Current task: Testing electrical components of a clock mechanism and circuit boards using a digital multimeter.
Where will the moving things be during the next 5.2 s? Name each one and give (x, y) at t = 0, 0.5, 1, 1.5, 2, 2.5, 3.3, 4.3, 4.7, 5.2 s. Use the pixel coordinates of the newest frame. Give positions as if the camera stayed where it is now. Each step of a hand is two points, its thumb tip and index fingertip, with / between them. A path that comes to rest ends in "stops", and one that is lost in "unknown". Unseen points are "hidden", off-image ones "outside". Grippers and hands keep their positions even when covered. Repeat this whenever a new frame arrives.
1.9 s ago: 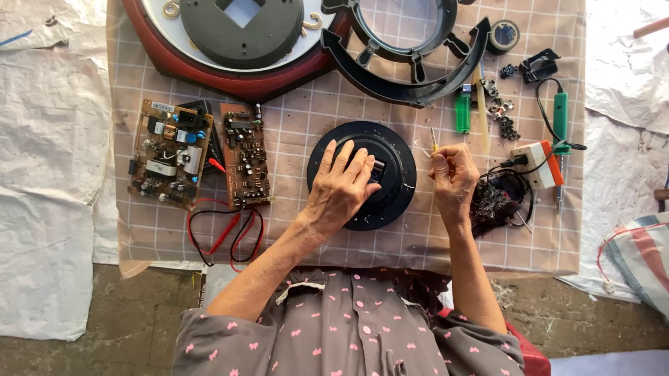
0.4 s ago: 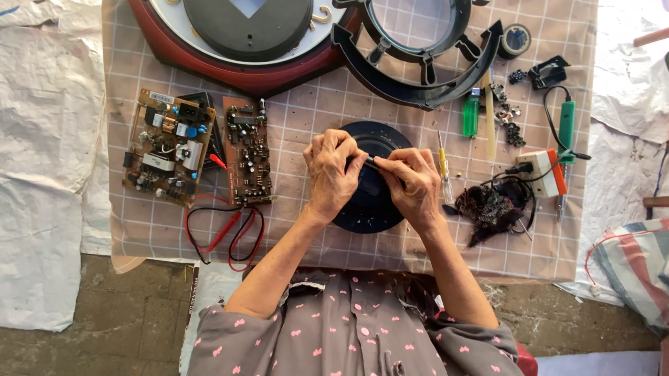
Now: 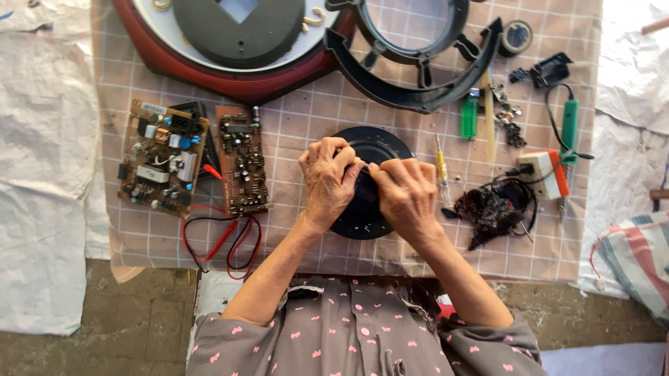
black AA battery: (366, 165) (370, 167) hidden hidden hidden (377, 176) (382, 168) (372, 141) (308, 120) (304, 124)
round black clock housing: (363, 183) (363, 183) (363, 183) (363, 183) (363, 183) (363, 183) (380, 179) stops
left hand: (364, 162)/(352, 169) (367, 156)/(356, 161) (363, 190)/(378, 170) (368, 188)/(382, 172) (370, 191)/(383, 172) (354, 181)/(374, 161) (342, 190)/(340, 166) (364, 151)/(362, 144) (306, 129)/(300, 124) (362, 202)/(339, 166)
right hand: (374, 170)/(370, 175) (370, 185)/(373, 169) (369, 189)/(373, 179) (497, 169)/(493, 157) (488, 161)/(485, 151) (426, 223)/(430, 203) (425, 193)/(433, 171) (430, 201)/(439, 181) (429, 202)/(437, 182) (447, 187)/(458, 175)

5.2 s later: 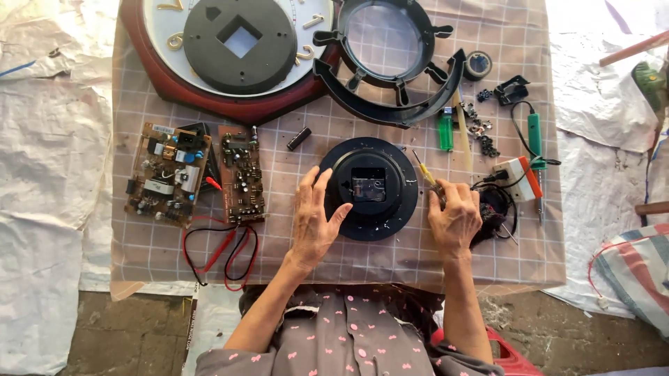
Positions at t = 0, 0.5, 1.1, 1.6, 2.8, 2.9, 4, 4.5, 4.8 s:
yellow tester screwdriver: (429, 176) (443, 182) (416, 191) (398, 185) (417, 187) (425, 187) (429, 180) stops
left hand: (351, 203)/(329, 170) (322, 193)/(321, 170) (334, 188)/(323, 165) (368, 202)/(353, 168) (366, 197)/(358, 172) (373, 196)/(367, 173) (381, 193)/(371, 171) stops
right hand: (431, 194)/(439, 181) (456, 193)/(457, 181) (421, 189)/(423, 188) (401, 182)/(406, 181) (433, 179)/(426, 182) (445, 179)/(434, 180) stops

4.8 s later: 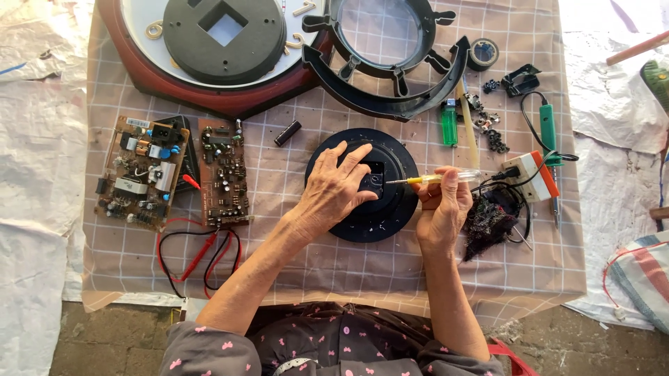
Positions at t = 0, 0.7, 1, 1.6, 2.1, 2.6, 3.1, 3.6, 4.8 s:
yellow tester screwdriver: (434, 179) (434, 178) (433, 178) (428, 179) (428, 180) (432, 177) (420, 185) (396, 180) (426, 183)
left hand: (376, 195)/(366, 170) (378, 196)/(365, 169) (368, 178)/(367, 140) (362, 199)/(353, 166) (366, 197)/(355, 170) (368, 196)/(357, 171) (365, 194)/(353, 170) (364, 193)/(351, 168) (370, 198)/(357, 168)
right hand: (455, 172)/(438, 172) (456, 172)/(439, 172) (456, 174)/(438, 172) (452, 175)/(435, 172) (452, 175)/(436, 172) (455, 177)/(441, 173) (422, 179)/(418, 180) (388, 176)/(393, 175) (441, 175)/(427, 179)

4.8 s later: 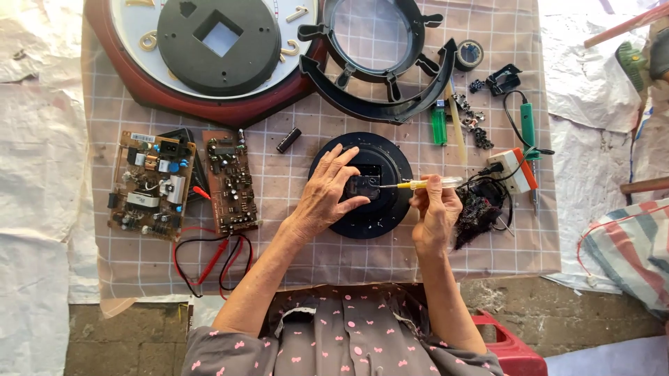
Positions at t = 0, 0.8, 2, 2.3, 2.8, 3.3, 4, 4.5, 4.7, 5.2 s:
yellow tester screwdriver: (422, 184) (424, 174) (427, 141) stops
translucent square mechanism cover: (365, 187) (365, 187) (362, 187) (361, 186) (362, 187) (367, 186) (429, 146) (422, 160) hidden hidden
left hand: (372, 199)/(359, 173) (371, 199)/(362, 173) (359, 221)/(332, 158) stops
right hand: (435, 176)/(422, 179) (438, 180)/(428, 177) (361, 201)/(358, 170) (359, 201)/(359, 174) (359, 203)/(359, 174) (361, 199)/(358, 177) (430, 154)/(436, 137) (420, 175)/(426, 162) (377, 190)/(380, 184) (368, 176)/(375, 179)

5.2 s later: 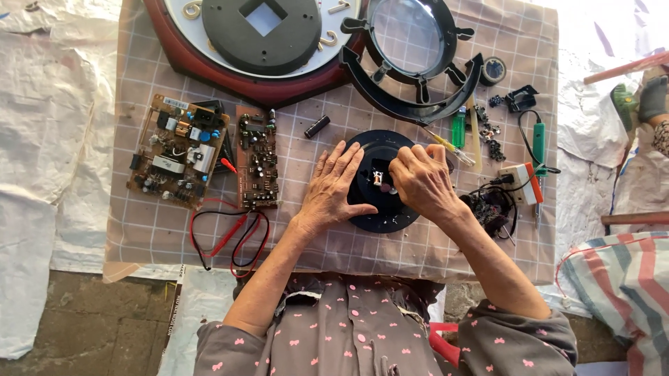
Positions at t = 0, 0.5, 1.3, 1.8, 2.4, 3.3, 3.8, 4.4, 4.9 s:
left hand: (378, 213)/(363, 151) (377, 213)/(363, 151) (379, 213)/(365, 151) (392, 172)/(387, 174) (383, 186)/(387, 172) (389, 170)/(389, 173) (384, 179)/(386, 171) (384, 167)/(387, 164) (349, 171)/(348, 158)
right hand: (394, 170)/(401, 172) (393, 166)/(399, 168) (417, 165)/(419, 164) (423, 173)/(425, 167) (414, 175)/(418, 168) (415, 173)/(414, 167) (422, 175)/(435, 155) (412, 182)/(425, 159) (408, 191)/(409, 176)

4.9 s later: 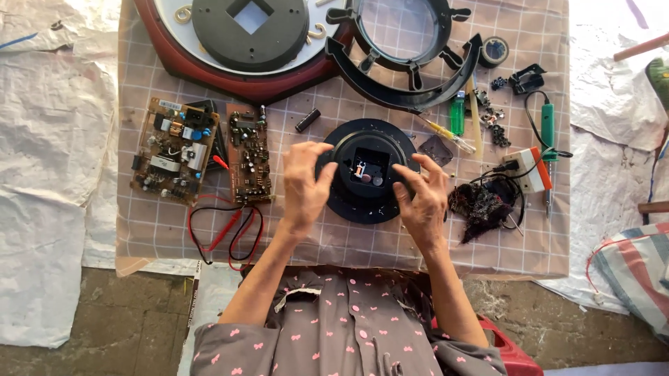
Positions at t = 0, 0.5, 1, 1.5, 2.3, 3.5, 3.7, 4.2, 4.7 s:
left hand: (334, 164)/(331, 150) (357, 177)/(358, 163) (359, 170)/(360, 158) (346, 170)/(342, 148) (238, 181)/(218, 169) (233, 178)/(231, 182) (235, 182)/(230, 181) (165, 205)/(164, 198) (234, 237)/(208, 233)
right hand: (397, 182)/(396, 166) (392, 182)/(387, 168) (385, 180)/(380, 170) (395, 170)/(404, 153) (492, 217)/(496, 207) (444, 221)/(444, 215) (440, 220)/(440, 215) (400, 209)/(399, 206) (269, 229)/(258, 223)

